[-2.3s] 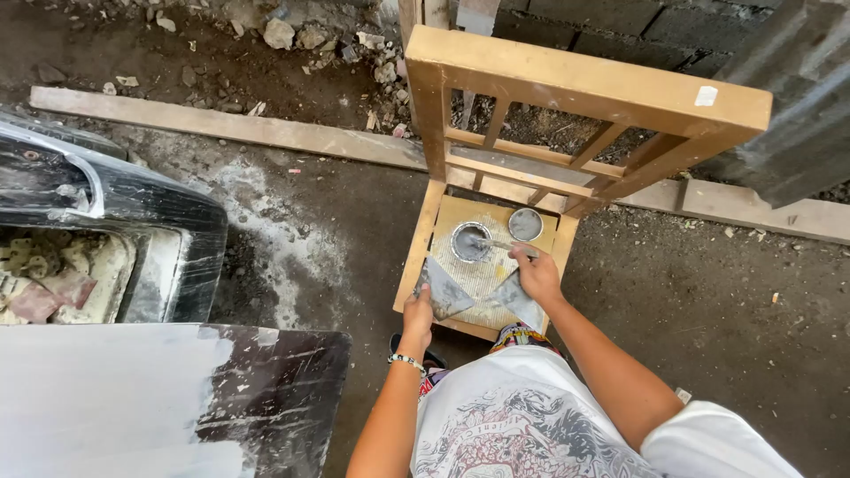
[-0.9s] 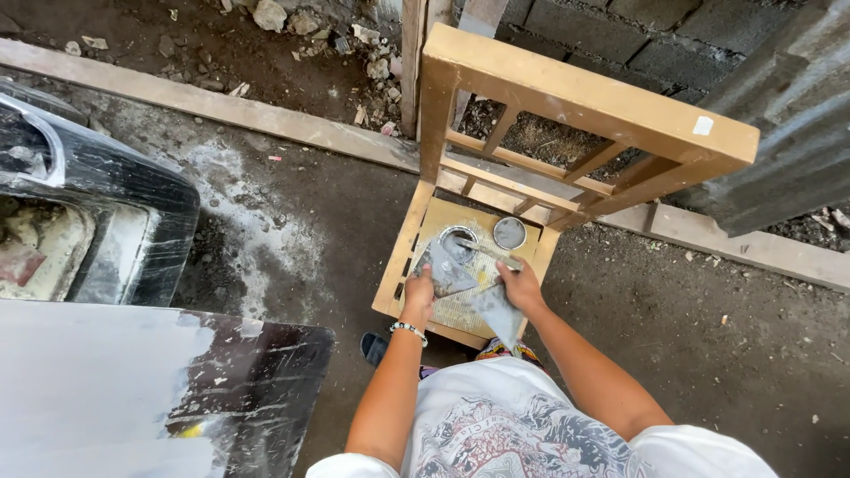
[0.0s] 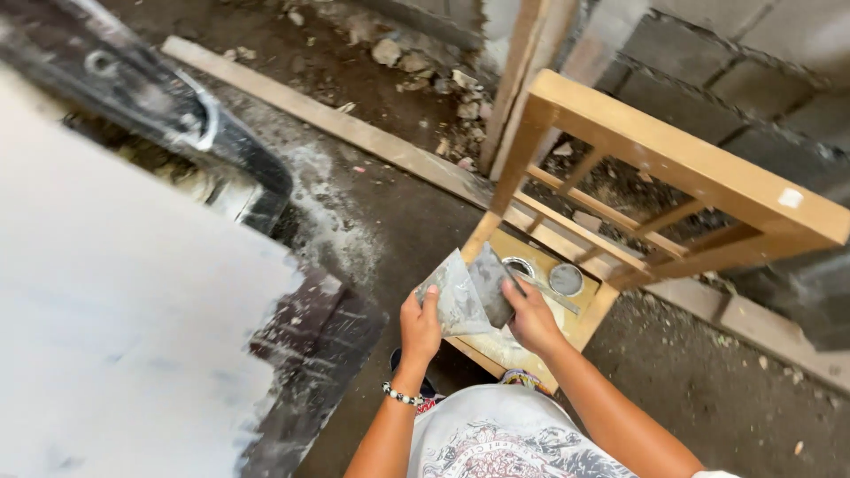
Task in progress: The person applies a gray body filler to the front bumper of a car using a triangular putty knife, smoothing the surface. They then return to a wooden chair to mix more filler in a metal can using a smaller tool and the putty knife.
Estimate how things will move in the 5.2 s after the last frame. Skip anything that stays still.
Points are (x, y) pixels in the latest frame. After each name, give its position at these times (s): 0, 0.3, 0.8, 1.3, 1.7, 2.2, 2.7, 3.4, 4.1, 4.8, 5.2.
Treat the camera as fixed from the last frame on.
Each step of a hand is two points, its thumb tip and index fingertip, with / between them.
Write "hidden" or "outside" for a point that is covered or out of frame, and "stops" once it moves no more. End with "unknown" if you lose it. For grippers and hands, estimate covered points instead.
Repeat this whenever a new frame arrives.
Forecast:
triangular metal putty knife loaded with filler: (454, 297) (360, 308) outside outside outside outside outside outside outside outside outside
triangular metal putty knife with dark grip: (491, 283) (462, 340) (252, 424) outside outside outside outside outside outside outside outside
left hand: (432, 287)/(437, 286) (330, 319)/(344, 302) outside outside outside outside outside outside outside outside outside
right hand: (510, 281)/(496, 273) (482, 318)/(469, 313) (257, 422)/(253, 407) outside outside outside outside outside outside outside outside

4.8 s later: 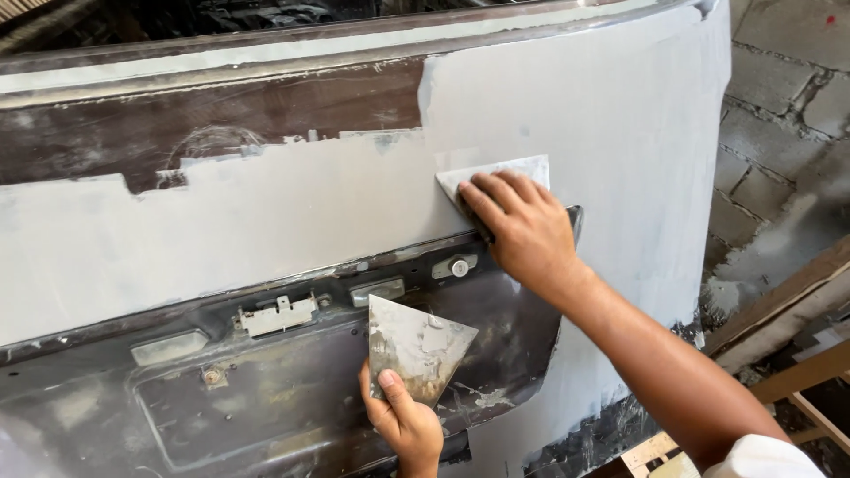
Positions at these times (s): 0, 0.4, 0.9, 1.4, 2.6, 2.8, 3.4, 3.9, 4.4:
triangular metal putty knife loaded with filler: (414, 347) (412, 348) (420, 336) (433, 325) (424, 329) (426, 334) (405, 340) (400, 339) (390, 341)
triangular metal putty knife with dark grip: (491, 183) (506, 211) (519, 224) (549, 129) (544, 192) (539, 225) (496, 179) (477, 164) (452, 291)
left hand: (385, 373)/(385, 346) (382, 373)/(383, 345) (392, 360)/(393, 334) (404, 347)/(401, 322) (393, 351)/(393, 328) (396, 356)/(392, 331) (372, 365)/(371, 339) (366, 365)/(369, 337) (357, 367)/(355, 339)
right hand: (494, 220)/(466, 181) (517, 252)/(487, 208) (524, 265)/(496, 224) (550, 160)/(530, 128) (541, 225)/(520, 195) (548, 263)/(520, 230) (498, 220)/(470, 180) (487, 209)/(456, 164) (489, 315)/(452, 277)

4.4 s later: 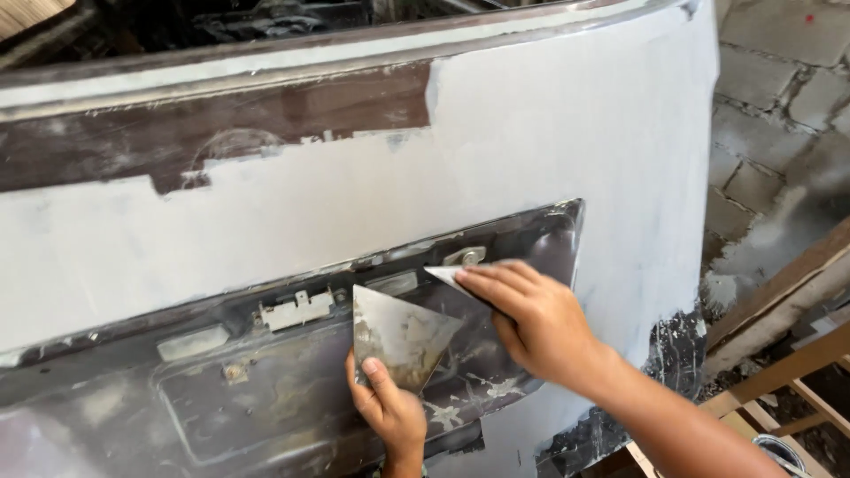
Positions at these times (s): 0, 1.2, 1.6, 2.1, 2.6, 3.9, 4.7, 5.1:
triangular metal putty knife loaded with filler: (400, 336) (390, 350) (393, 346) (388, 350) (387, 351) (363, 373) (415, 367) (475, 385)
triangular metal putty knife with dark grip: (461, 281) (424, 138) (450, 203) (477, 200) (418, 143) (436, 132) (490, 271) (542, 376)
left hand: (368, 362)/(365, 336) (365, 382)/(356, 353) (367, 376)/(358, 348) (362, 379)/(355, 349) (360, 382)/(351, 353) (335, 408)/(329, 376) (383, 398)/(375, 364) (456, 420)/(440, 383)
right hand: (497, 303)/(461, 268) (460, 160)/(427, 130) (461, 232)/(434, 198) (471, 235)/(453, 204) (444, 168)/(408, 137) (463, 164)/(428, 129) (523, 290)/(497, 264) (583, 401)/(545, 365)

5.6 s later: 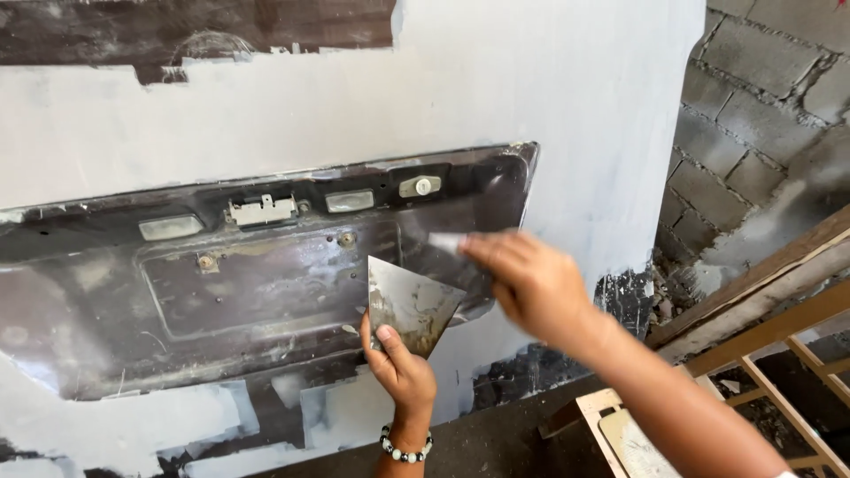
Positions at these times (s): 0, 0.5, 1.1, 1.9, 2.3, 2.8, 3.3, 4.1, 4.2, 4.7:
triangular metal putty knife loaded with filler: (409, 305) (354, 297) (366, 271) (385, 266) (384, 319) (330, 339) (295, 350) (212, 328) (223, 312) (221, 192)
triangular metal putty knife with dark grip: (458, 246) (441, 98) (439, 111) (469, 233) (456, 324) (454, 358) (353, 338) (260, 72) (257, 69) (284, 111)
left hand: (384, 330)/(375, 303) (324, 316)/(324, 290) (336, 284)/(334, 261) (353, 278)/(345, 255) (356, 318)/(362, 308) (300, 360)/(297, 338) (293, 378)/(289, 353) (181, 344)/(190, 323) (192, 325)/(193, 302) (202, 203)/(188, 176)
right hand: (499, 262)/(468, 245) (460, 122)/(435, 91) (456, 141)/(436, 106) (485, 260)/(458, 229) (467, 333)/(454, 309) (469, 351)/(457, 334) (360, 326)/(354, 308) (289, 94)/(268, 61) (284, 95)/(264, 61) (295, 144)/(258, 100)

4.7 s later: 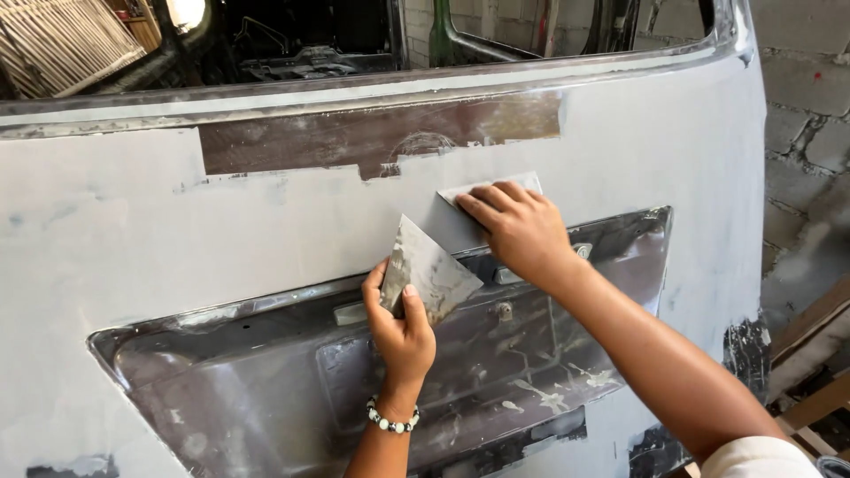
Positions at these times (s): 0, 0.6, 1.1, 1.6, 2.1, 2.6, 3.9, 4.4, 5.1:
triangular metal putty knife loaded with filler: (424, 275) (423, 266) (428, 275) (417, 301) (401, 297) (399, 303) (378, 322) (379, 323) (376, 331)
triangular metal putty knife with dark grip: (483, 197) (493, 183) (503, 215) (510, 153) (472, 156) (467, 307) (428, 164) (433, 177) (441, 312)
left hand: (408, 288)/(390, 263) (407, 279)/(387, 258) (411, 289)/(392, 267) (397, 316)/(379, 292) (380, 310)/(363, 282) (368, 311)/(366, 293) (364, 340)/(357, 318) (365, 342)/(357, 319) (347, 341)/(345, 321)
right hand: (488, 225)/(462, 189) (502, 209)/(479, 177) (503, 249)/(479, 214) (520, 186)/(497, 158) (487, 186)/(461, 154) (476, 327)/(463, 295) (453, 188)/(429, 163) (458, 194)/(435, 170) (462, 330)/(432, 299)

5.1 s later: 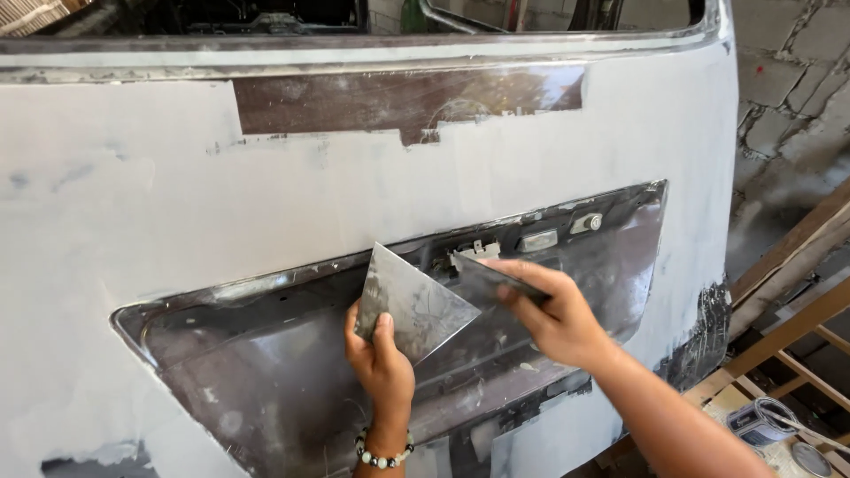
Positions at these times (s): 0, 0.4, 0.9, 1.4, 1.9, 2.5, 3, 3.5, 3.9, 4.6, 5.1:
triangular metal putty knife loaded with filler: (409, 305) (379, 313) (400, 315) (388, 308) (387, 308) (385, 305) (387, 309) (396, 319) (416, 314) (403, 316) (405, 323)
triangular metal putty knife with dark grip: (489, 281) (471, 334) (428, 146) (447, 160) (460, 162) (442, 143) (463, 249) (465, 157) (500, 283) (502, 311) (490, 326)
left hand: (381, 316)/(375, 297) (364, 346)/(347, 323) (387, 339)/(373, 309) (375, 330)/(363, 305) (372, 329)/(361, 304) (371, 324)/(358, 300) (367, 328)/(355, 305) (374, 337)/(365, 312) (386, 326)/(380, 305) (373, 330)/(362, 307) (375, 334)/(364, 310)
right hand: (509, 298)/(481, 268) (484, 325)/(469, 309) (463, 166)/(437, 140) (453, 191)/(432, 160) (466, 190)/(445, 157) (470, 164)/(450, 135) (476, 267)/(455, 239) (487, 177)/(471, 149) (518, 293)/(498, 268) (517, 325)/(494, 318) (522, 303)/(509, 283)

